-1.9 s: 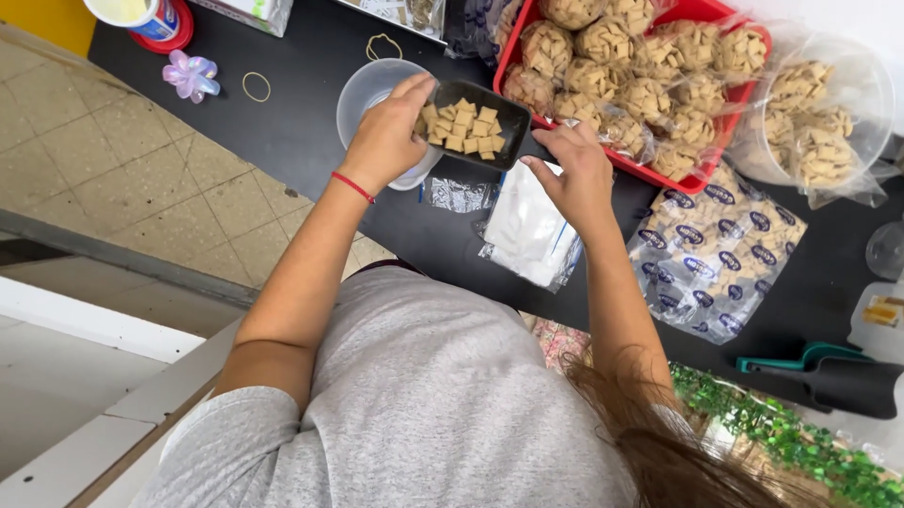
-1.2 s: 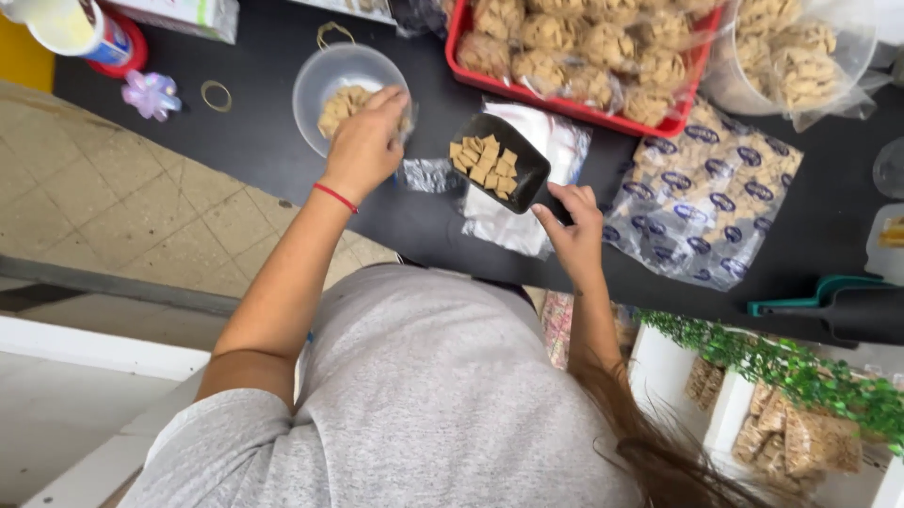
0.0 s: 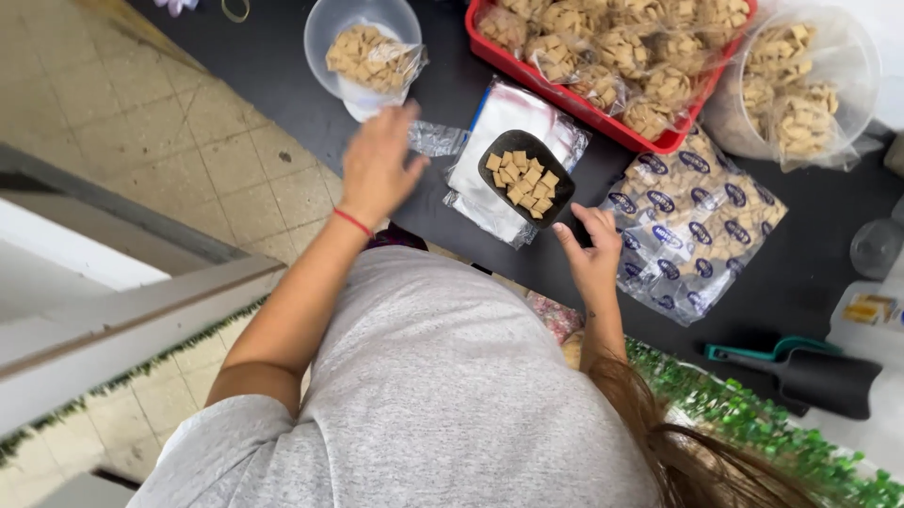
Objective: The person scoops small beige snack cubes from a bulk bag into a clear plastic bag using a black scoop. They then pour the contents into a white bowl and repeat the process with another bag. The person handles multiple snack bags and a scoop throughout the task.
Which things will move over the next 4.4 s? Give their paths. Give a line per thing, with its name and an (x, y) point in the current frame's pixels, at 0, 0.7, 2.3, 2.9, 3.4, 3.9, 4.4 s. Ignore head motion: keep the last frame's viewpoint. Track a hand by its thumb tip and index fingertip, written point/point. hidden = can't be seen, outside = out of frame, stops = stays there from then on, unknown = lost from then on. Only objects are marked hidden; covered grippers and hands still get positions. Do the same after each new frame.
small black scoop: (527, 178) (553, 234) (631, 297) (613, 301) (627, 296) (667, 253) (680, 241)
clear bag of snack cubes: (373, 59) outside hidden hidden hidden hidden hidden
bulk snack bag with blue logos: (692, 226) (692, 226) (692, 226) (692, 226) (702, 221) (722, 221) (701, 230)
left hand: (422, 161)/(414, 107) outside unknown
right hand: (557, 225)/(571, 206) (551, 287)/(569, 279) (625, 340)/(643, 339) (591, 336)/(604, 337) (598, 327)/(613, 327) (641, 284)/(646, 286) (646, 263)/(642, 266)

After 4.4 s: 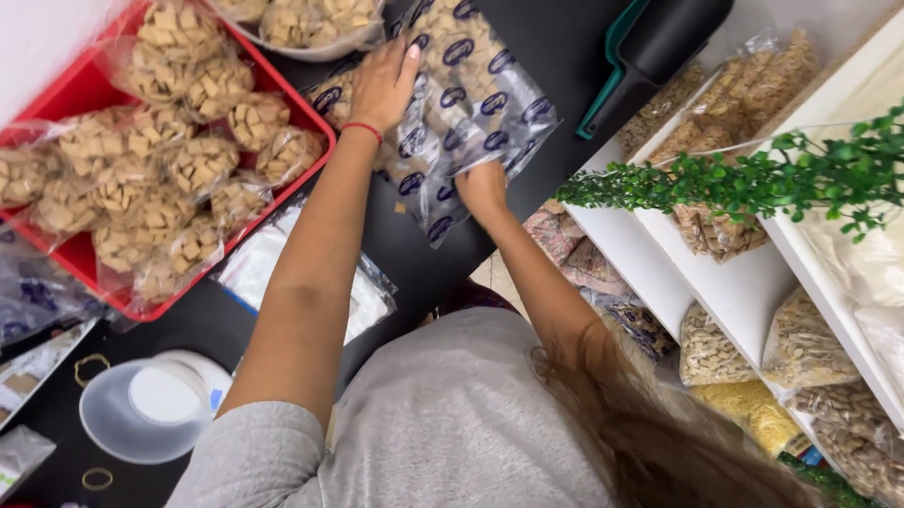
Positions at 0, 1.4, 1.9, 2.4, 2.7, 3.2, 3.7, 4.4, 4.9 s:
clear plastic snack bag: hidden hidden (283, 278) (269, 297) (261, 333) (282, 352) (304, 358) (337, 333) (362, 334)
bulk snack bag with blue logos: (445, 110) (447, 166) stops
single beige snack cube: (400, 207) (400, 207) (441, 206) (476, 205) hidden hidden hidden hidden hidden
left hand: (411, 49)/(401, 31) (291, 285)/(277, 241) (302, 284)/(303, 275) (287, 309)/(283, 311) (264, 319)/(255, 330) (230, 353)/(239, 355) (258, 347)/(261, 355) (294, 367)/(287, 357) (290, 345)/(297, 349)
right hand: (465, 167)/(467, 168) (383, 304)/(372, 286) (414, 228)/(396, 224) (476, 199)/(483, 194) (452, 205)/(455, 201) (341, 325)/(343, 321) (349, 336)/(346, 338) (369, 311)/(364, 313) (403, 304)/(406, 322)

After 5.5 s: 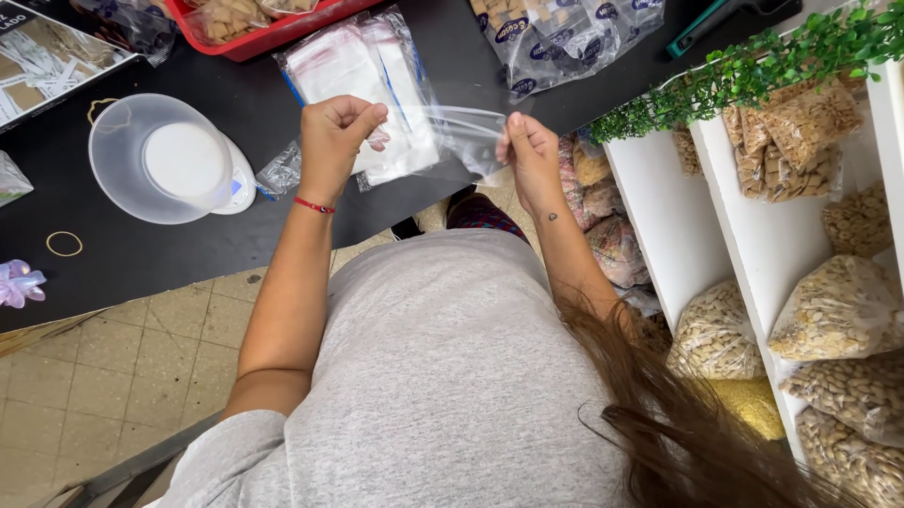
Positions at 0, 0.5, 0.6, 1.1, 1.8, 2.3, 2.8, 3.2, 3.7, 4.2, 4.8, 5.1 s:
clear plastic snack bag: (455, 137) (466, 123) (468, 134) (472, 151) (480, 131) (484, 88) (506, 92) (507, 105) (503, 118) (476, 110) (464, 129) (456, 128)
bulk snack bag with blue logos: (565, 25) (565, 25) (565, 25) (565, 25) (565, 25) (565, 25) (565, 25) (565, 25) (565, 25) (565, 25) outside outside
left hand: (387, 106)/(386, 117) (413, 113)/(406, 117) (420, 106)/(412, 124) (447, 111)/(437, 143) (479, 97)/(486, 107) (473, 60)/(479, 67) (493, 45)/(498, 53) (497, 54)/(501, 59) (504, 88)/(499, 108) (483, 97)/(480, 103) (473, 111)/(469, 117) (470, 111)/(461, 116)
right hand: (513, 112)/(503, 140) (507, 116)/(505, 128) (518, 108)/(522, 112) (489, 121)/(486, 128) (488, 129)/(483, 115) (530, 80)/(515, 111) (540, 73)/(525, 91) (544, 88)/(522, 101) (534, 96)/(537, 134) (579, 90)/(580, 74) (563, 36)/(567, 34) (555, 25)/(558, 24)

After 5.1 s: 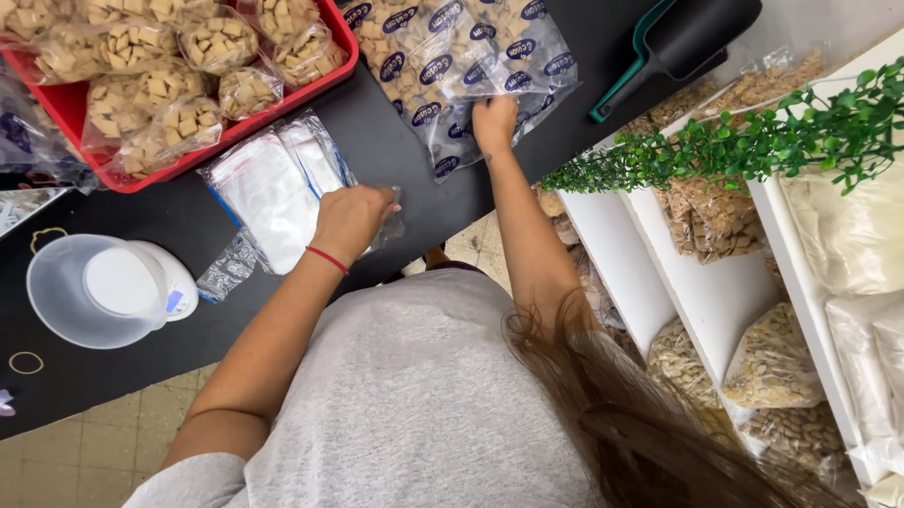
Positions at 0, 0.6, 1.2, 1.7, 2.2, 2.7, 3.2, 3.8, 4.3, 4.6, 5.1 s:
small black scoop: (477, 71) (490, 148) (464, 169) (433, 170) (426, 159) (524, 152) (473, 85) (455, 51) (479, 80) (491, 124) (469, 170)
clear plastic snack bag: (384, 219) (399, 187) (402, 166) (403, 169) (390, 159) (372, 144) (378, 150) (378, 150) (380, 160) (374, 147) (375, 146)
bulk snack bag with blue logos: (460, 63) (464, 70) (464, 70) (464, 70) (464, 70) (464, 70) (464, 70) (459, 31) (464, 60) stops
left hand: (391, 208)/(385, 211) (376, 195)/(381, 195) (379, 182)/(388, 186) (381, 190)/(390, 188) (374, 185)/(369, 189) (386, 185)/(392, 169) (426, 182)/(433, 176) (422, 188)/(423, 185) (382, 173)/(394, 166) (363, 166)/(379, 159) (377, 183)/(377, 187)
right hand: (482, 96)/(487, 92) (521, 183)/(527, 170) (508, 199)/(512, 178) (486, 179)/(485, 158) (491, 159)/(479, 160) (541, 195)/(550, 182) (489, 123)/(496, 117) (457, 85)/(469, 87) (494, 112)/(504, 105) (523, 157)/(528, 142) (515, 193)/(506, 176)

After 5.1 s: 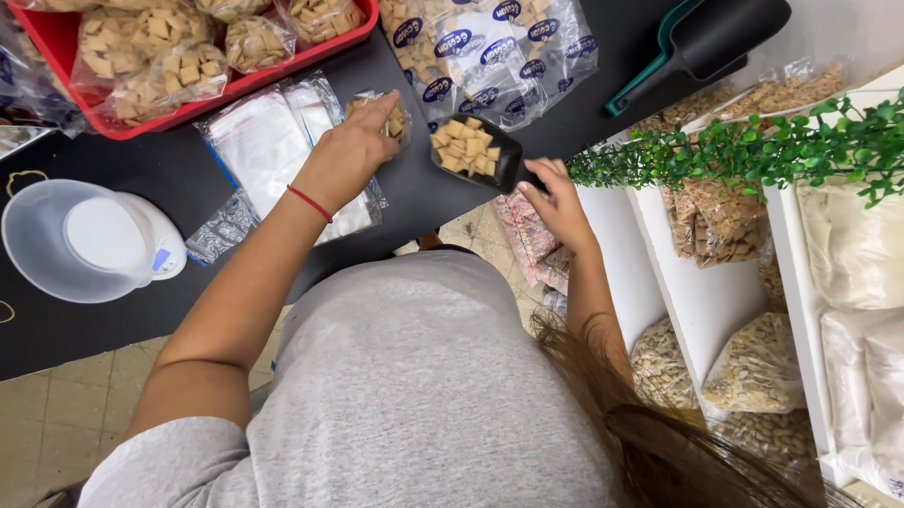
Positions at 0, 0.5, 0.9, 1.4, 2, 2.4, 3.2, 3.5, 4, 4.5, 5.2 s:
small black scoop: (476, 154) (423, 124) (408, 107) (524, 145) (481, 92) stops
clear plastic snack bag: (381, 120) (379, 128) (366, 120) (355, 110) (374, 116) (372, 143) (343, 93) (336, 71) (335, 63) (363, 86) (294, 132)
left hand: (382, 159)/(381, 163) (368, 166)/(364, 175) (364, 162)/(365, 167) (358, 148)/(360, 153) (381, 158)/(384, 161) (409, 169)/(345, 90) (316, 100)/(347, 71) (293, 55)/(321, 33) (282, 82)/(320, 46) (320, 89)/(337, 72) (250, 117)/(287, 73)
right hand: (521, 182)/(513, 164) (479, 128)/(485, 112) (484, 111)/(477, 101) (541, 172)/(542, 169) (394, 166)/(392, 154) (348, 126)/(357, 125) (290, 83)/(262, 69) (277, 55)/(235, 16) (255, 55)/(210, 38) (259, 25)/(248, 22) (224, 174)/(239, 131)

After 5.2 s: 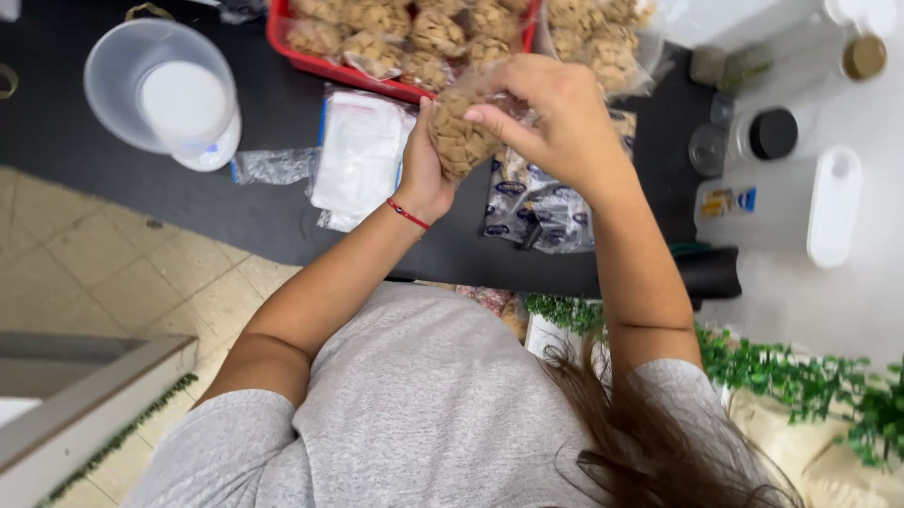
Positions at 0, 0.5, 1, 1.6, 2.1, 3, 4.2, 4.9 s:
small black scoop: (548, 206) hidden hidden hidden (560, 205) (586, 183) (575, 254) (466, 187)
clear plastic snack bag: (465, 130) (283, 123) (190, 84) (207, 87) stops
bulk snack bag with blue logos: (558, 181) (558, 181) (558, 181) (558, 181) (558, 181) (605, 155) (617, 171) (587, 167)
left hand: (423, 101)/(468, 96) (241, 105)/(275, 106) (180, 48)/(177, 41) (314, 137)/(317, 124) (519, 236)/(533, 232) (558, 229)/(594, 213) (545, 194)/(595, 192) (399, 247)/(408, 234)
right hand: (464, 112)/(491, 98) (280, 85)/(221, 30) (218, 110)/(172, 29) (424, 242)/(425, 231) (527, 238)/(545, 234) (558, 204)/(564, 207) (565, 296)/(572, 285) (500, 228)/(510, 207)

